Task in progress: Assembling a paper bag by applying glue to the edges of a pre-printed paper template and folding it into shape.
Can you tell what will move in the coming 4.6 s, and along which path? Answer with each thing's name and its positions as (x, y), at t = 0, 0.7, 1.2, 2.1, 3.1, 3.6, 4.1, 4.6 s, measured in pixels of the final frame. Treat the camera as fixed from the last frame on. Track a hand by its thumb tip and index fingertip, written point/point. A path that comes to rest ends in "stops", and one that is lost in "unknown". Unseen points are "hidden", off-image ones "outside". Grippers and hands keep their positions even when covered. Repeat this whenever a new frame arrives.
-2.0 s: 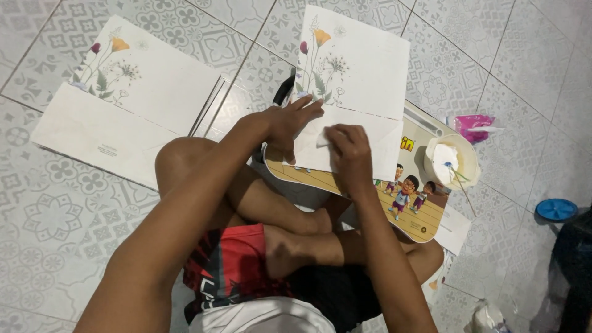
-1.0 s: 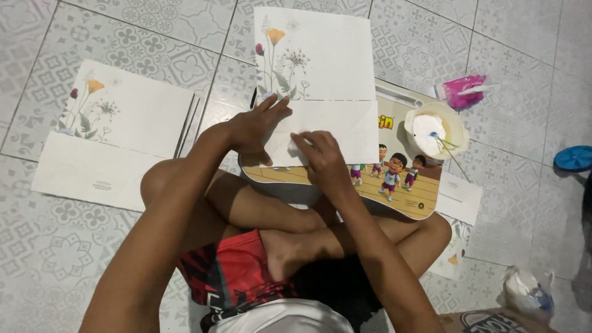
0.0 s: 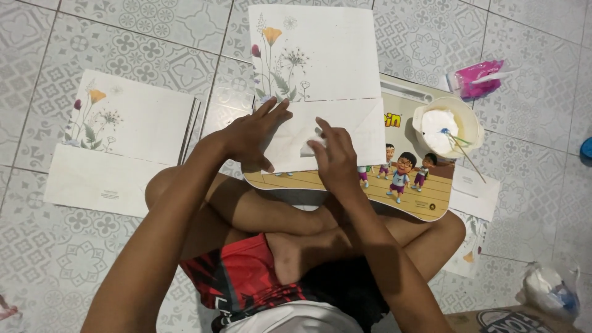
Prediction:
crumpled white tissue: (312, 148) (302, 126) (292, 146) (319, 135) hidden hidden hidden (297, 132)
left hand: (271, 172)/(288, 115) (270, 173)/(289, 117) (269, 174)/(288, 119) (272, 173)/(287, 116) (325, 191)/(312, 163) (322, 169)/(312, 158) (318, 168)/(313, 149) (311, 199)/(306, 172)
right hand: (311, 142)/(317, 121) (310, 127)/(307, 119) (300, 145)/(288, 141) (327, 139)/(310, 128) (357, 176)/(347, 155) (337, 157)/(332, 136) (332, 158)/(329, 134) (306, 142)/(294, 132)

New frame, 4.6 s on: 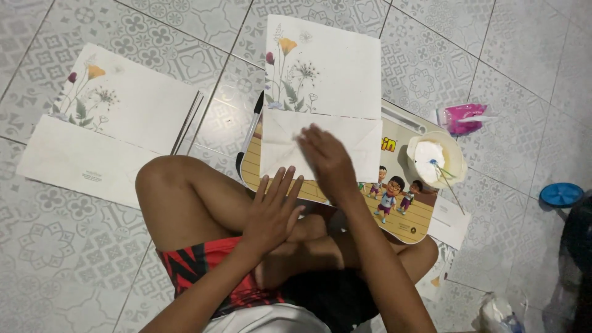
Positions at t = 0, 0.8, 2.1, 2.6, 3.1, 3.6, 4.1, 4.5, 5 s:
crumpled white tissue: (300, 136) (327, 127) (355, 177) (340, 164) (355, 176) hidden hidden hidden hidden
left hand: (305, 204)/(304, 177) (301, 200)/(304, 174) (304, 204)/(297, 166) (320, 181)/(318, 150) (309, 180)/(309, 152) (288, 190)/(284, 160) (292, 196)/(283, 162) (309, 204)/(305, 174) (328, 172)/(328, 147)
right hand: (307, 147)/(297, 135) (332, 138)/(326, 131) (362, 191)/(359, 171) (349, 182)/(346, 156) (362, 192)/(362, 168) (372, 206)/(371, 187) (375, 209)/(375, 188) (352, 194)/(344, 175) (341, 179)/(333, 147)

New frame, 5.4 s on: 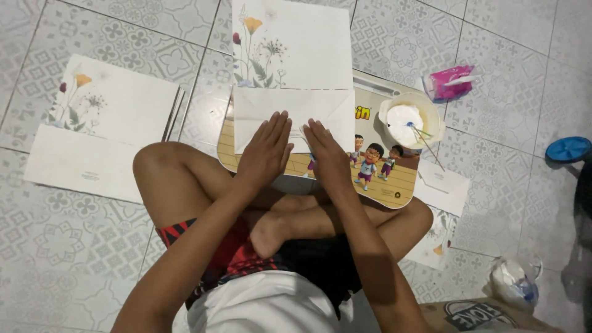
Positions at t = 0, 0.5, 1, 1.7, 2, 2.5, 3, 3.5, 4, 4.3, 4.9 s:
white floral paper bag: (292, 76) (292, 76) (288, 115) (275, 109) (268, 128) (154, 123) (123, 145) (123, 145) (103, 77) stops
crumpled white tissue: hidden (346, 176) (406, 241) hidden hidden hidden hidden hidden (381, 125) stops
left hand: (294, 144)/(290, 120) (289, 160)/(285, 131) (274, 196)/(273, 187) (270, 174)/(273, 187) (266, 187)/(269, 200) (143, 186)/(155, 202) (116, 194)/(81, 199) (147, 175)/(105, 182) (150, 185)/(120, 192) (116, 114)/(112, 102) (455, 74)/(456, 66)
right hand: (321, 154)/(304, 126) (356, 180)/(345, 161) (411, 243)/(409, 232) (325, 79)/(326, 65) (308, 75)/(315, 61) (183, 60)/(188, 47) (156, 98)/(164, 83) (166, 117)/(167, 94) (180, 107)/(183, 99) (293, 114)/(289, 106) (416, 206)/(439, 205)

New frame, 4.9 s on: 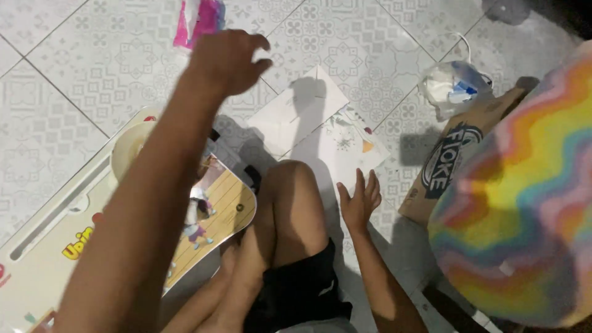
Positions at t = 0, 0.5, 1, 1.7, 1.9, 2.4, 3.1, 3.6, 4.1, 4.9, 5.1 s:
white floral paper bag: (319, 139) (345, 163) (350, 156) (89, 56) (10, 118) (57, 151) (51, 146) (72, 160) (76, 157) (48, 167) (48, 167)
left hand: (264, 62)/(261, 48) (335, 129)/(337, 107) (355, 116)/(359, 107) outside (36, 240)/(22, 226) (96, 257)/(127, 259) (38, 245)/(40, 209) (91, 266)/(58, 193) (90, 267)/(60, 192) (54, 207)/(39, 177) (48, 203)/(27, 177)
right hand: (338, 185)/(358, 171) (343, 212)/(362, 205) (329, 208)/(352, 204) (285, 193)/(299, 164) (153, 209)/(171, 151) (150, 191)/(152, 171) (159, 190)/(144, 190) (166, 228)/(121, 176) (174, 220)/(119, 165) (258, 110)/(275, 87) (261, 101)/(263, 95)

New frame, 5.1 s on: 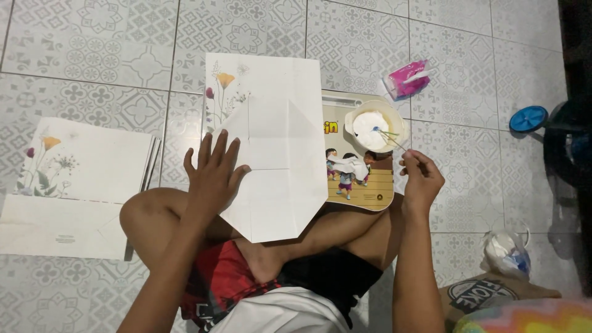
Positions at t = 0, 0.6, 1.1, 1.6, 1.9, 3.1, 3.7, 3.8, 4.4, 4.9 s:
wooden glue stick with blue tip: (396, 143) (391, 137) (396, 132) (398, 133) (402, 127) (257, 138) (260, 130) (253, 135) (261, 129) (253, 132)
left hand: (247, 166)/(236, 143) (246, 162)/(227, 141) (246, 162)/(224, 139) (245, 162)/(222, 139) (245, 161)/(221, 138) (242, 159)/(232, 138) stops
right hand: (408, 155)/(411, 151) (399, 141)/(398, 138) (414, 143)/(412, 138) (420, 142)/(417, 138) (422, 138)/(420, 133) (282, 140)/(277, 137) (278, 136)/(274, 132) (272, 140)/(267, 136) (273, 140)/(267, 137) (268, 139)/(261, 135)

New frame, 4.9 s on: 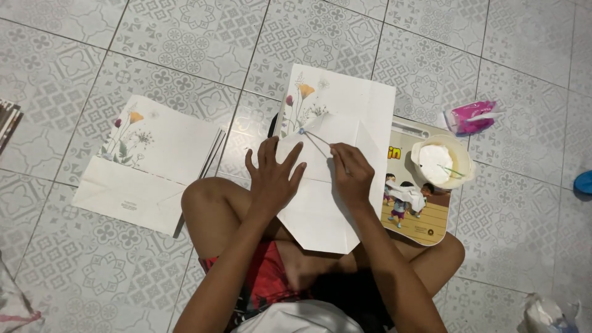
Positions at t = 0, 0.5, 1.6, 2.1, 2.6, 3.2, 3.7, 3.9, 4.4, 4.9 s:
wooden glue stick with blue tip: (321, 141) (320, 145) (307, 154) (344, 127) (311, 153) (433, 143) (458, 169) (458, 171) (465, 164) (381, 143)
right hand: (335, 150)/(331, 145) (331, 154)/(325, 151) (315, 159)/(310, 156) (356, 138)/(353, 134) (322, 158)/(317, 154) (456, 160)/(452, 156) (474, 181)/(471, 175) (470, 181)/(468, 176) (489, 185)/(486, 180) (403, 154)/(399, 149)

